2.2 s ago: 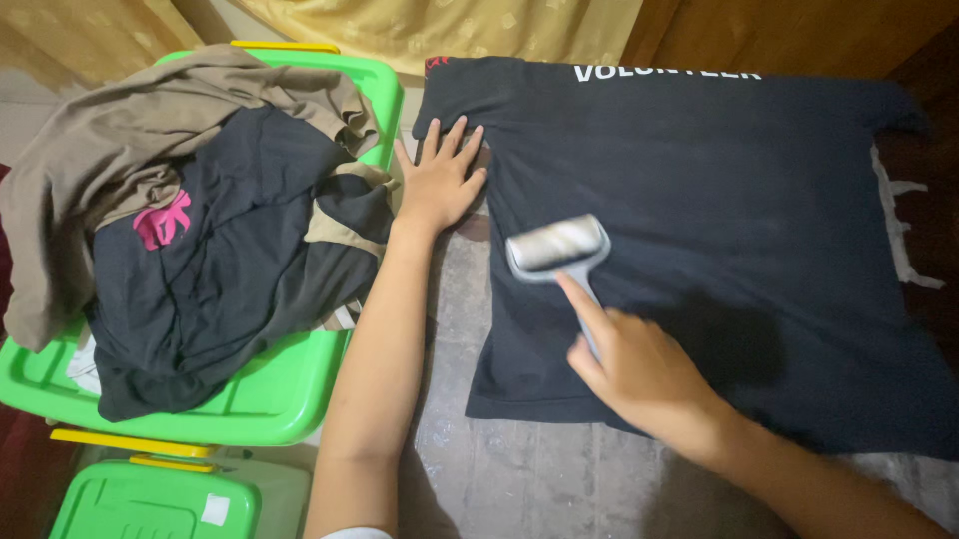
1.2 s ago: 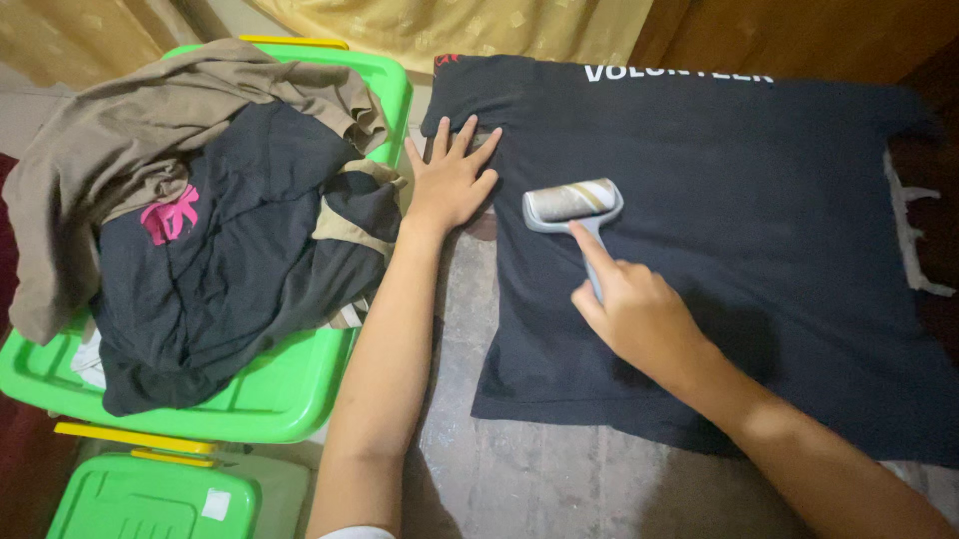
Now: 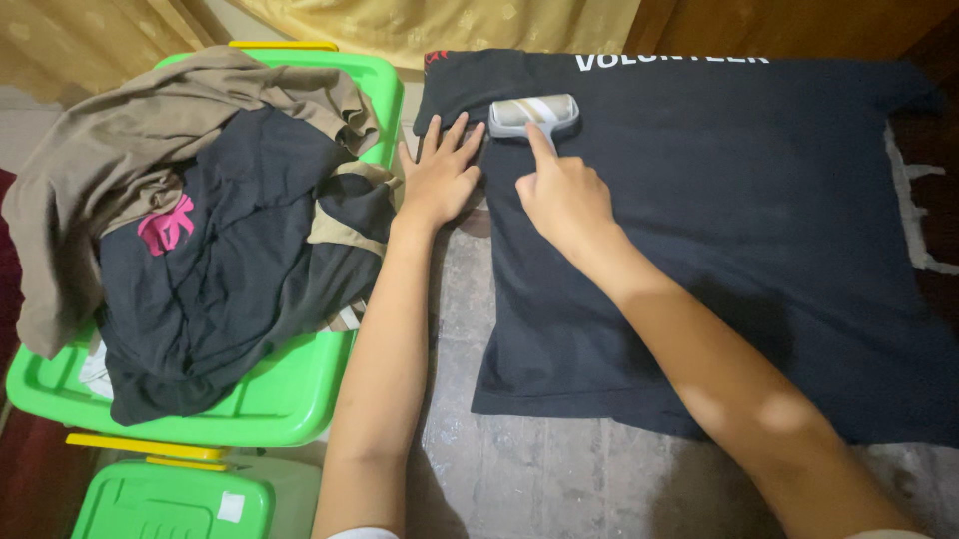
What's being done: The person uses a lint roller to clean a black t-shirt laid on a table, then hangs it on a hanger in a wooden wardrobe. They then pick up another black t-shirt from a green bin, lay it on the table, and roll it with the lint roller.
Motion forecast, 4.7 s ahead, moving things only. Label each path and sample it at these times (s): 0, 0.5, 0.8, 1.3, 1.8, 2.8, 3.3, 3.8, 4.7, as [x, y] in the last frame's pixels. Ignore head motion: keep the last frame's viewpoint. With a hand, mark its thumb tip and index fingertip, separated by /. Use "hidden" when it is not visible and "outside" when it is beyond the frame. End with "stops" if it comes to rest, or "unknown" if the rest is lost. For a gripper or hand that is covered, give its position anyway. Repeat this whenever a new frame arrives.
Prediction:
grey lint roller: [535, 123] [553, 195] [540, 116] [568, 238] [549, 176] [568, 290] [713, 194] [856, 249] [831, 202]
left hand: [477, 176]/[481, 127] [477, 175]/[487, 121] [480, 172]/[487, 129] [485, 166]/[488, 126] [486, 164]/[486, 122] [485, 164]/[479, 129] [528, 430]/[523, 356] [446, 404]/[465, 382] [689, 398]/[695, 294]
right hand: [531, 180]/[534, 122] [560, 268]/[557, 206] [529, 172]/[536, 116] [584, 320]/[575, 251] [545, 247]/[548, 185] [592, 371]/[576, 295] [737, 277]/[746, 210] [855, 343]/[882, 282] [827, 273]/[842, 208]

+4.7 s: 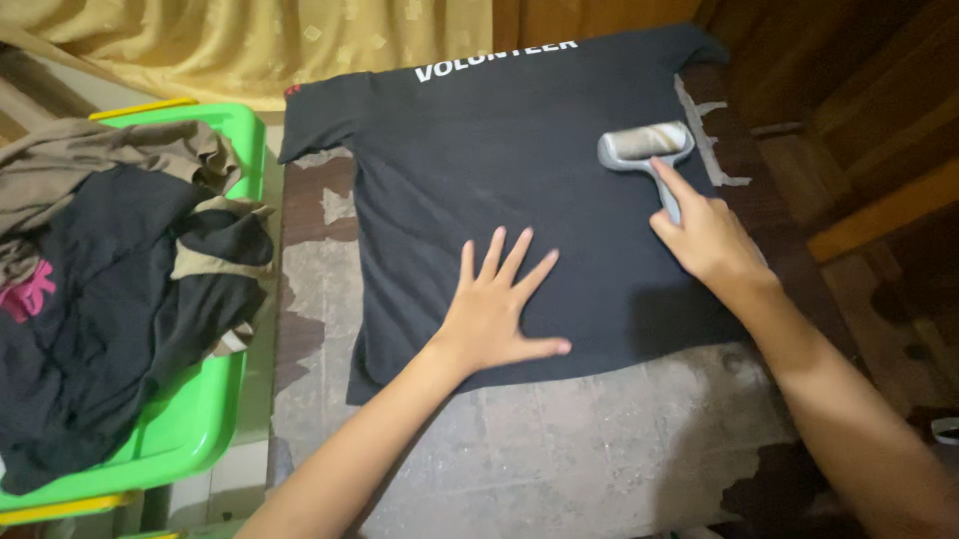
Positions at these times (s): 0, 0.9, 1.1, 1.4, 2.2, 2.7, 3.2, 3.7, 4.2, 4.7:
grey lint roller: [649, 154] [658, 163] [673, 195] [722, 288] [738, 296] [671, 244] [698, 309] [691, 265] [688, 251] [682, 243]
left hand: [565, 351]/[551, 257] [549, 348]/[540, 274] [548, 344]/[538, 271] [547, 344]/[536, 270] [558, 338]/[535, 274] [573, 347]/[547, 274] [573, 352]/[547, 276] [573, 349]/[548, 275] stops
right hand: [660, 216]/[660, 158] [666, 226]/[667, 164] [691, 268]/[684, 200] [758, 392]/[742, 314] [773, 392]/[765, 309] [701, 303]/[669, 260] [728, 403]/[709, 337] [719, 322]/[705, 298] [719, 310]/[703, 261] [711, 307]/[697, 255]

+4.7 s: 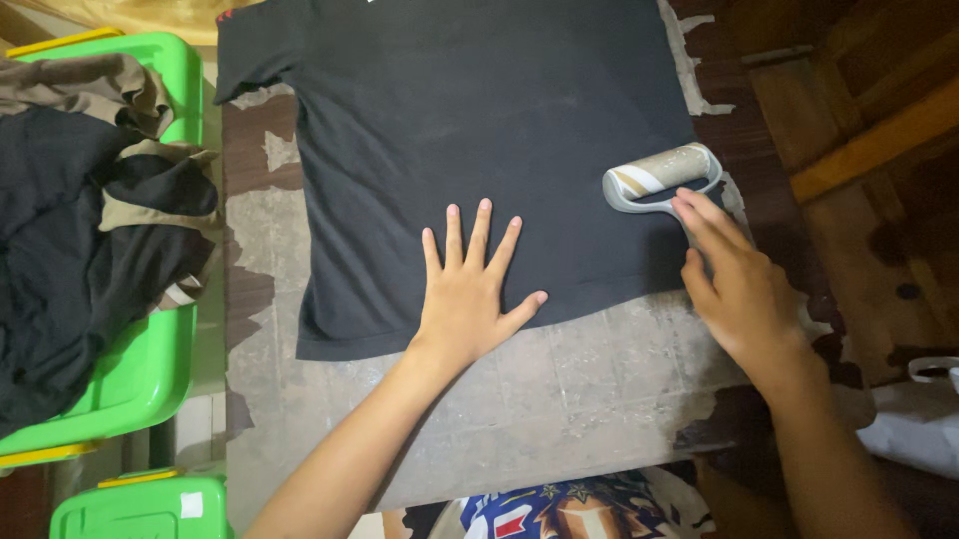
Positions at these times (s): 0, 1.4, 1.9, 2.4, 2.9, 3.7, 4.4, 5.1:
grey lint roller: [664, 186] [693, 236] [700, 259] [649, 208] [673, 252] [668, 265] [686, 279] [638, 222]
right hand: [690, 258]/[679, 200] [721, 324]/[707, 246] [743, 350]/[722, 262] [687, 284]/[666, 207] [731, 356]/[700, 269] [725, 347]/[694, 272] [739, 342]/[702, 270] [673, 302]/[651, 230]

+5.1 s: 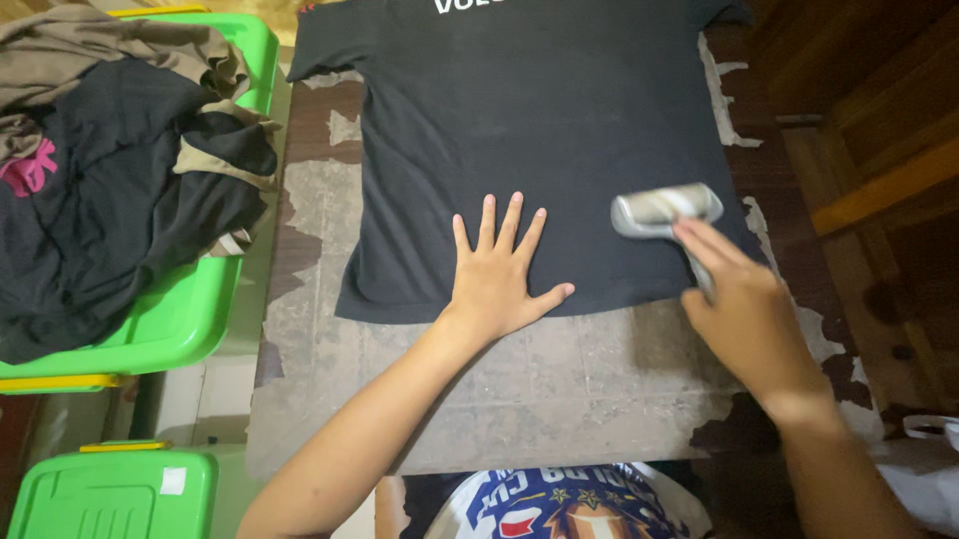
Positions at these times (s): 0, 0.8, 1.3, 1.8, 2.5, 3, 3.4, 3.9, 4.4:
grey lint roller: [668, 219] [674, 184] [717, 259] [707, 208] [694, 180] [710, 248] [679, 195] [661, 233] [639, 240]
left hand: [568, 290]/[538, 210] [561, 286]/[537, 205] [556, 284]/[535, 205] [558, 285]/[534, 205] [561, 286]/[535, 207] [561, 284]/[533, 208] [561, 285]/[533, 207] [555, 271]/[527, 206] [552, 268]/[527, 204]
right hand: [695, 294]/[680, 227] [688, 257]/[688, 202] [729, 325]/[733, 280] [721, 280]/[720, 230] [701, 244]/[705, 195] [721, 313]/[727, 268] [689, 259]/[689, 207] [682, 300]/[686, 257] [650, 309]/[649, 253]

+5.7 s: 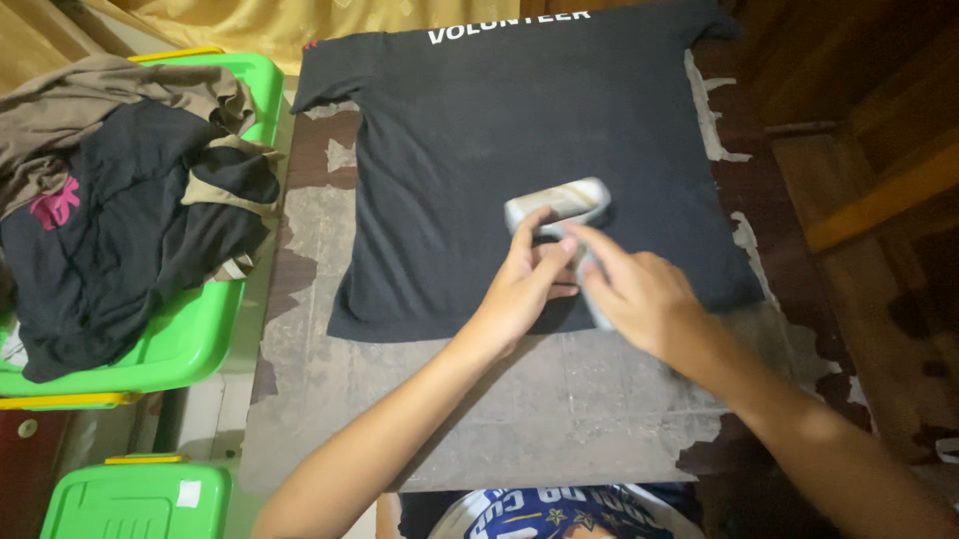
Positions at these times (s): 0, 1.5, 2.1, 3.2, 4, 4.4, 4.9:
grey lint roller: [559, 214] [535, 224] [520, 282] [507, 226] [499, 224] [496, 170] [459, 274]
left hand: [569, 244]/[556, 212] [536, 286]/[519, 222] [514, 363]/[502, 286] [521, 287]/[510, 236] [509, 279]/[502, 233] [505, 220]/[499, 173] [468, 327]/[459, 274]
right hand: [588, 265]/[574, 225] [636, 212]/[627, 173] [635, 210]/[630, 170] [596, 239]/[591, 198] stops

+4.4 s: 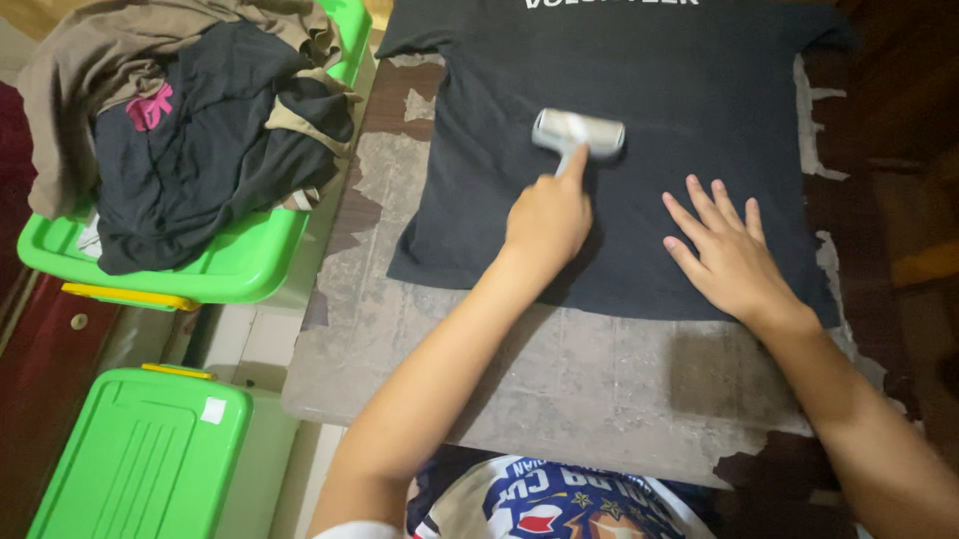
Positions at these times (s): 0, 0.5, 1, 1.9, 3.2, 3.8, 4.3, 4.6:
grey lint roller: [577, 139] [528, 242] [478, 145] [461, 142] [449, 155] [454, 84] [440, 123] [449, 82]
left hand: [576, 193]/[579, 143] [526, 298]/[526, 242] [482, 203]/[478, 155] [470, 198]/[463, 147] [447, 212]/[446, 166] [460, 139]/[456, 89] [446, 184]/[441, 131] [458, 139]/[452, 90]
right hand: [666, 241]/[666, 197] [665, 238]/[664, 192] [667, 242]/[665, 197] [659, 246]/[667, 195] [661, 266]/[669, 207] [659, 267]/[666, 212] stops

